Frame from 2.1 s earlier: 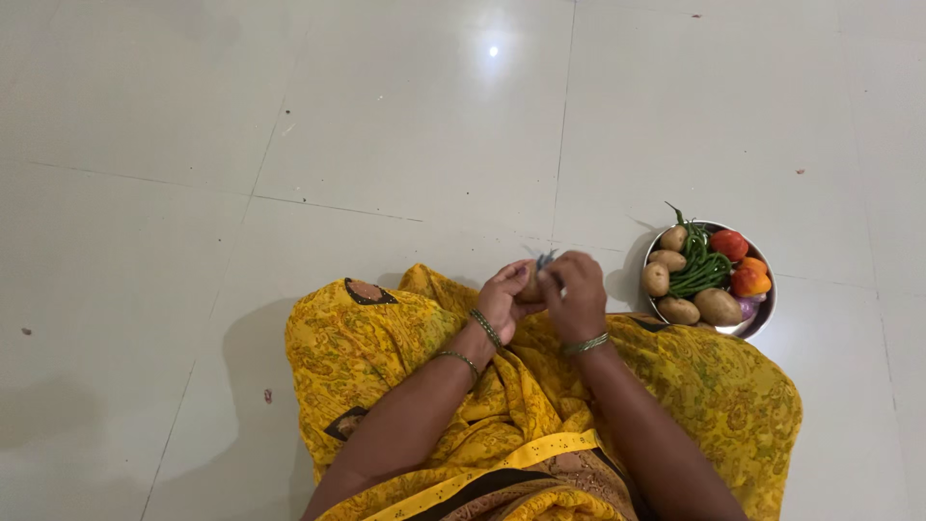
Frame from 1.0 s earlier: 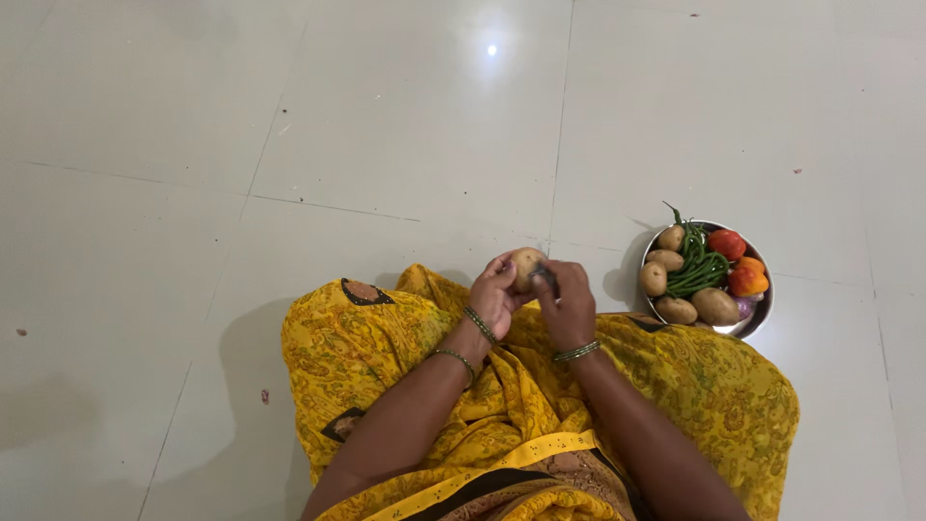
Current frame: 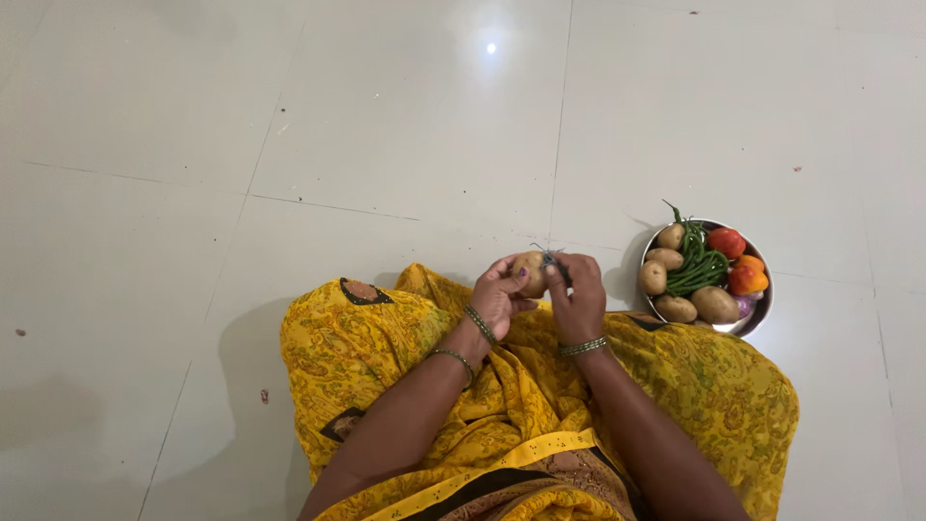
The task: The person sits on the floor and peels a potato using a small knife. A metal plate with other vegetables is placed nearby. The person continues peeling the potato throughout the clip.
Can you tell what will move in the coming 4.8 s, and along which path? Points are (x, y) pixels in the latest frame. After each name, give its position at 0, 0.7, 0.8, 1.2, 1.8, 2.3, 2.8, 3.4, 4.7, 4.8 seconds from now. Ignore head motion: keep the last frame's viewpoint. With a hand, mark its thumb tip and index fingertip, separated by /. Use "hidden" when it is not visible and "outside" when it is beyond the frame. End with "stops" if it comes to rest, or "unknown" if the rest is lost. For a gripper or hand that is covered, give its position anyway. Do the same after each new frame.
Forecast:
left hand: (527, 266)/(529, 259) (529, 269)/(530, 257) (534, 276)/(536, 264) (520, 268)/(525, 254) (523, 278)/(524, 262) (530, 281)/(535, 264) (523, 268)/(520, 251) (527, 278)/(530, 259) (534, 279)/(532, 255) (537, 282)/(537, 259)

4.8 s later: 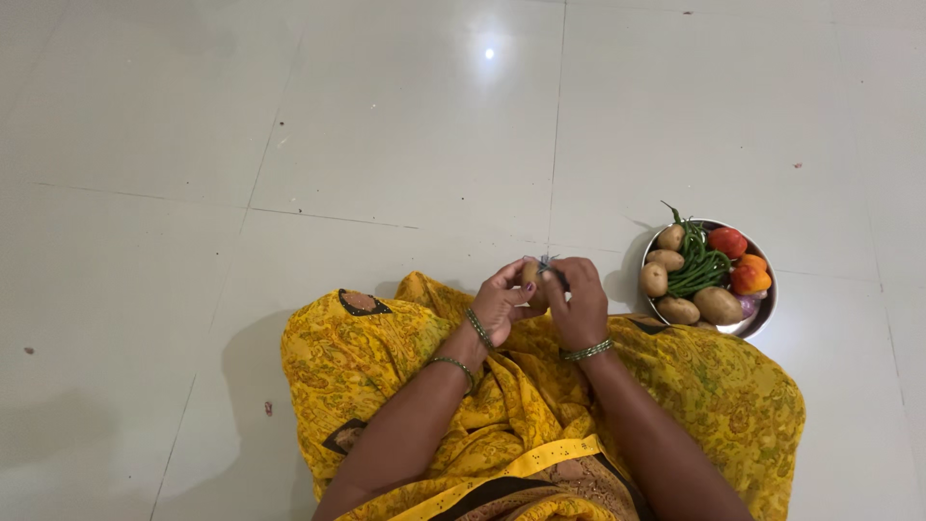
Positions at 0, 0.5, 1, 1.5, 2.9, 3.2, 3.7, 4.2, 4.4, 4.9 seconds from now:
left hand: (537, 285)/(537, 261) (520, 267)/(526, 253) (531, 285)/(539, 268) (525, 273)/(524, 254) (540, 286)/(541, 267) (527, 271)/(525, 259) (540, 287)/(539, 265) (526, 274)/(525, 259) (535, 285)/(536, 266) (521, 269)/(518, 258)

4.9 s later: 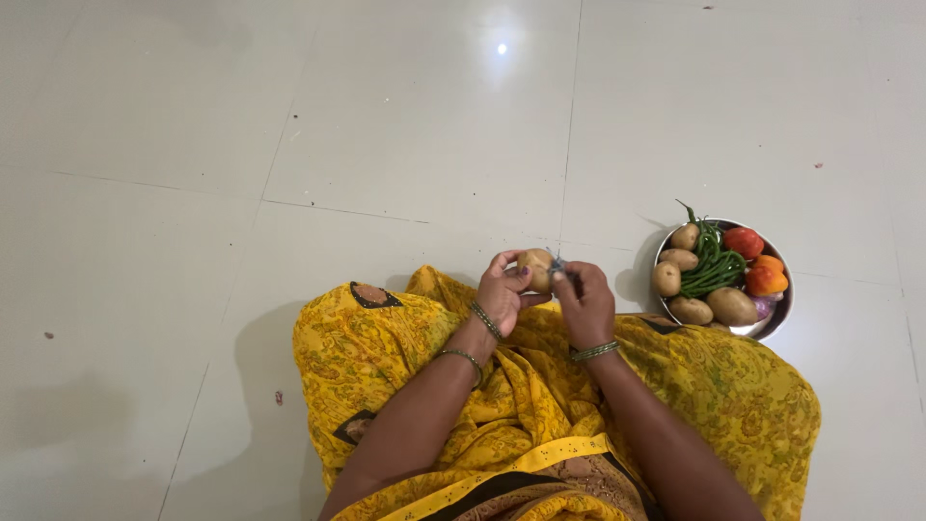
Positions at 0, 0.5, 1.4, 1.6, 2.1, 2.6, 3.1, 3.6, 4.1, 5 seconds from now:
brown potato: (537, 271) (548, 283) (550, 282) (545, 270) (544, 281) (538, 271) (550, 288) (536, 270) stops
left hand: (532, 265)/(529, 254) (546, 280)/(542, 261) (546, 280)/(545, 260) (539, 269)/(536, 251) (545, 279)/(544, 261) (535, 267)/(531, 250) (544, 286)/(546, 264) (542, 271)/(536, 250) (540, 275)/(535, 249) (533, 268)/(538, 249)
right hand: (559, 275)/(567, 271) (568, 264)/(570, 262) (576, 262)/(569, 264) (575, 266)/(569, 270) (556, 274)/(566, 266) (564, 270)/(565, 270) (572, 265)/(567, 269) (552, 277)/(561, 273) (568, 266)/(564, 269) (567, 268)/(567, 271)

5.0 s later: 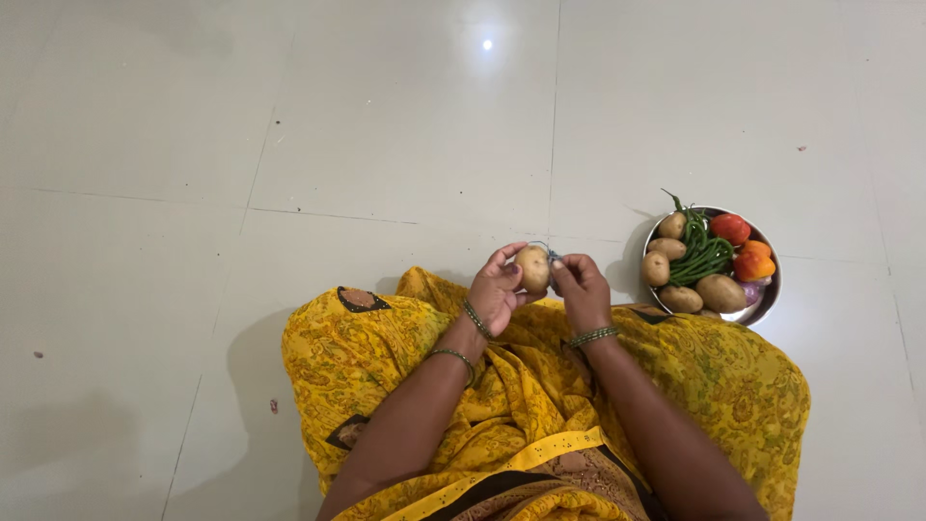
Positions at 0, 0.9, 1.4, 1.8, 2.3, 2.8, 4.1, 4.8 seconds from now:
brown potato: (531, 269) (533, 273) (530, 276) (513, 262) (532, 274) (534, 272) (524, 278) (534, 278)
left hand: (522, 265)/(528, 246) (529, 268)/(528, 255) (532, 277)/(526, 259) (515, 266)/(504, 246) (535, 275)/(528, 259) (535, 273)/(528, 257) (523, 278)/(515, 266) (529, 278)/(529, 260)

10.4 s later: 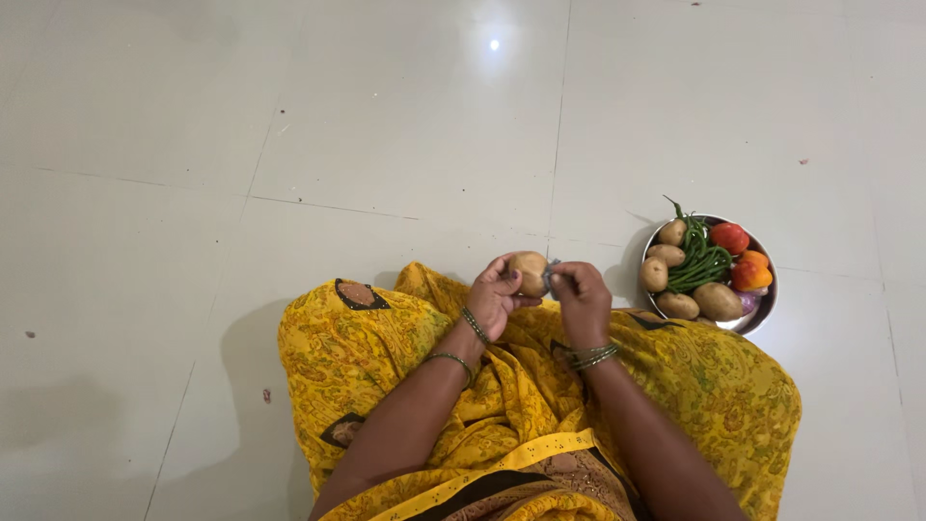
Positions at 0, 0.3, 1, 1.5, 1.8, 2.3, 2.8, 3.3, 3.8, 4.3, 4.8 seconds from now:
left hand: (521, 268)/(527, 256) (526, 273)/(529, 260) (525, 271)/(523, 255) (533, 283)/(535, 261) (527, 274)/(524, 259) (534, 282)/(533, 260) (526, 276)/(532, 259) stops

